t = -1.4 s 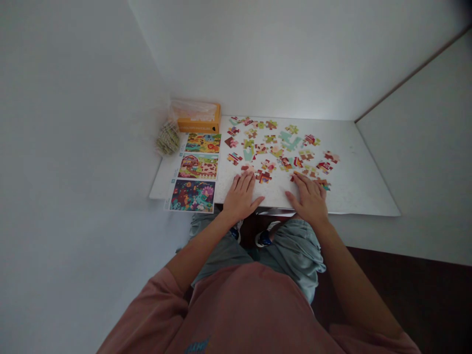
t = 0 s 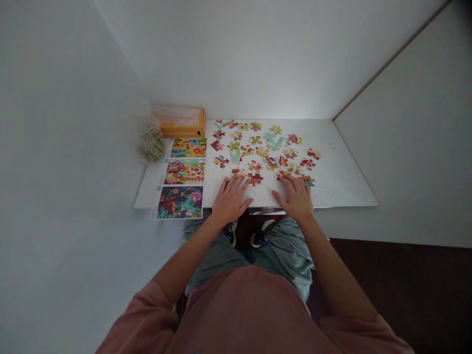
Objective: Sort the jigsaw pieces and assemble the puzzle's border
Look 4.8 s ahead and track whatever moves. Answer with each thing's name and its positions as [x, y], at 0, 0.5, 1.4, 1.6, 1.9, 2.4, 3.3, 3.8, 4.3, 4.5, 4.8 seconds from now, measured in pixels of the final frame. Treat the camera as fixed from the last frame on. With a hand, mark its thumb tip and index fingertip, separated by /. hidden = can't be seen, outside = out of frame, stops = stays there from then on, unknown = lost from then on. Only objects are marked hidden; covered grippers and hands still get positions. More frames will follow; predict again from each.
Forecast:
mint and lime green jigsaw piece: [235, 152] [236, 151] [219, 153] [199, 168] [197, 188] [212, 195] [215, 196] [217, 194] stops
brown and green edge jigsaw piece: hidden [228, 186] [228, 186] [228, 186] [226, 189] [241, 194] [251, 198] [258, 196] stops
left hand: [253, 200]/[254, 180] [242, 161]/[235, 152] [212, 155]/[210, 154] [194, 176]/[193, 172] [191, 196]/[188, 185] [208, 204]/[207, 191] [228, 222]/[227, 201] unknown
right hand: [279, 193]/[281, 176] [279, 192]/[281, 176] [280, 192]/[283, 176] [280, 191]/[280, 177] [233, 213]/[227, 196] [249, 211]/[244, 203] [260, 215]/[256, 202] [266, 215]/[270, 196] [267, 212]/[271, 195] [265, 212]/[271, 195] [264, 210]/[268, 197]

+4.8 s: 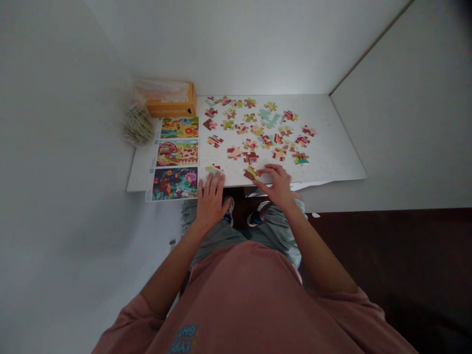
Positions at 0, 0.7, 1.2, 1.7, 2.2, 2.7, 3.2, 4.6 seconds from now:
mint and lime green jigsaw piece: [214, 171] [226, 170] [229, 170] [227, 169] [229, 167] [229, 168] [226, 171] [218, 164]
brown and green edge jigsaw piece: [251, 174] [276, 146] [269, 152] [274, 145] [304, 141] [302, 158] [249, 171] [253, 165]
left hand: [230, 198]/[229, 177] [234, 172]/[231, 158] [235, 173]/[233, 158] [234, 172]/[230, 159] [236, 171]/[233, 159] [237, 172]/[231, 159] [233, 171]/[229, 156] [227, 170]/[220, 157]
right hand: [259, 184]/[263, 171] [286, 153]/[280, 151] [280, 159]/[278, 153] [286, 153]/[279, 151] [326, 158]/[303, 159] [324, 176]/[292, 162] [260, 176]/[257, 165] [263, 171]/[265, 158]

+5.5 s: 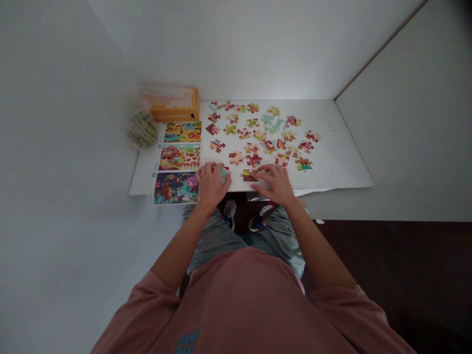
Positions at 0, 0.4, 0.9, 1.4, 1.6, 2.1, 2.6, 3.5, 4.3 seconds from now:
mint and lime green jigsaw piece: [223, 172] [223, 172] [219, 170] [217, 169] [215, 168] [210, 166] stops
brown and green edge jigsaw piece: [250, 175] [245, 174] [230, 173] [231, 173] [231, 174] [233, 171] stops
red, white and blue striped jigsaw piece: [218, 146] [218, 146] [218, 146] [218, 146] [218, 146] [218, 146] [222, 144] [247, 141] [254, 137]
left hand: [230, 177]/[228, 165] [228, 178]/[228, 166] [232, 177]/[231, 165] [227, 176]/[230, 164] [231, 175]/[232, 160] [249, 174]/[247, 157] [235, 163]/[231, 149] [270, 161]/[263, 141] [276, 165]/[277, 151]
right hand: [258, 187]/[255, 176] [258, 189]/[253, 179] [244, 192]/[238, 177] [245, 181]/[243, 163] [261, 181]/[259, 164] [265, 182]/[261, 166] [252, 166]/[252, 151] [290, 167]/[297, 152] [293, 166]/[293, 156]

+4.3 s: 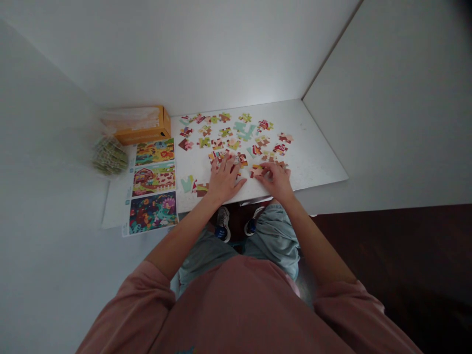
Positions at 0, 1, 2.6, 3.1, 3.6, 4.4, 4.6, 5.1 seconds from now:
teal and orange jigsaw piece: hidden [282, 168] [256, 164] [242, 164] stops
red, white and blue striped jigsaw piece: [216, 156] [227, 147] stops
pale pink and red jigsaw piece: hidden [221, 169] [221, 169] [221, 169] [228, 159] stops
red jigsaw piece with white spots: [280, 149] [280, 149] [280, 149] [280, 149] [280, 149] [270, 151] stops
right hand: [264, 176]/[263, 166] [280, 171]/[280, 162] [267, 167]/[265, 158] [275, 169]/[273, 157] [277, 170]/[274, 161] [277, 162]/[274, 152] [277, 149]/[276, 141] [261, 143]/[272, 133]

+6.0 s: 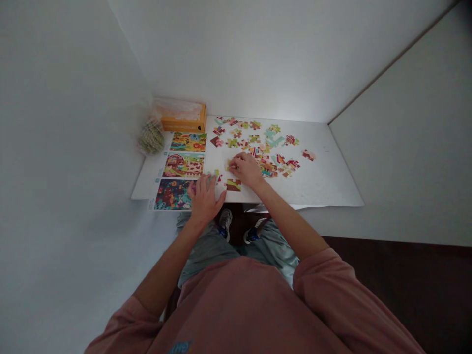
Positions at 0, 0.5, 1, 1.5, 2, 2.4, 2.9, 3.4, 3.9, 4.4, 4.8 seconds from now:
mint and lime green jigsaw piece: [215, 178] [214, 172] [213, 166] [212, 161] stops
brown and green edge jigsaw piece: [233, 185] [235, 183] [233, 171] stops
teal and orange jigsaw piece: [267, 170] [267, 170] [267, 170] [264, 170] [272, 187] [266, 184] [266, 184] [265, 183] [265, 183] hidden hidden
dark red jigsaw piece: [260, 174] [260, 174] [260, 174] [260, 174] [260, 174] [256, 169] [252, 169] [255, 166] [259, 167] [264, 167] [264, 167]
left hand: [226, 193]/[223, 177] [239, 186]/[238, 171] [240, 174]/[238, 158] [272, 184]/[275, 168] [277, 203]/[286, 190] [275, 199]/[278, 180] [288, 188]/[292, 174] [290, 187]/[291, 170] [288, 185]/[287, 167] [291, 195]/[299, 185] [291, 193]/[296, 180]
right hand: [235, 169]/[232, 166] [267, 187]/[261, 180] [296, 182]/[297, 169] [300, 182]/[298, 172] [296, 184]/[293, 171] [293, 187]/[286, 177] [291, 192]/[287, 179] [292, 198]/[290, 182] [305, 201]/[300, 187] [316, 178]/[314, 165] [313, 177]/[314, 165]

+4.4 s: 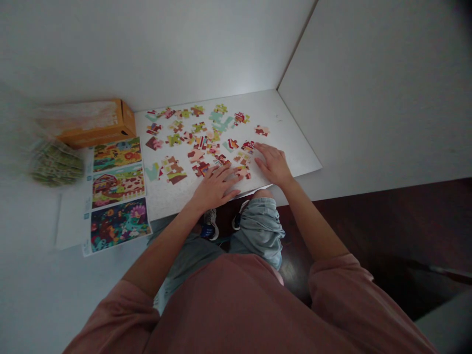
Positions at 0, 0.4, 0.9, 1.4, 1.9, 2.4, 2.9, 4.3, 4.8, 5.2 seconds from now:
orange and yellow fence jigsaw piece: [243, 158] [243, 158] [255, 162] [258, 177] [277, 163] [245, 166] [172, 202] [164, 195] stops
red, cream and yellow jigsaw piece: [243, 172] [243, 172] [243, 172] [243, 172] [243, 172] [243, 172] [243, 172] [243, 172] [246, 170] [246, 187]
dark red jigsaw piece: [201, 168] [201, 168] [201, 168] [201, 169] [207, 166] [212, 163] stops
left hand: [238, 191]/[243, 177] [238, 189]/[240, 172] [239, 187]/[240, 170] [231, 191]/[224, 169] [243, 188]/[234, 164] [202, 206]/[192, 182] [175, 226]/[170, 206] [227, 200]/[218, 174] [228, 199]/[224, 176] [226, 203]/[228, 183]
right hand: [261, 162]/[256, 148] [259, 162]/[257, 148] [264, 176]/[259, 163] [269, 189]/[262, 180] [289, 176]/[289, 163] [255, 185]/[259, 169] [182, 207]/[179, 205] [267, 165]/[261, 158] [256, 171]/[260, 155] [254, 198]/[249, 188]

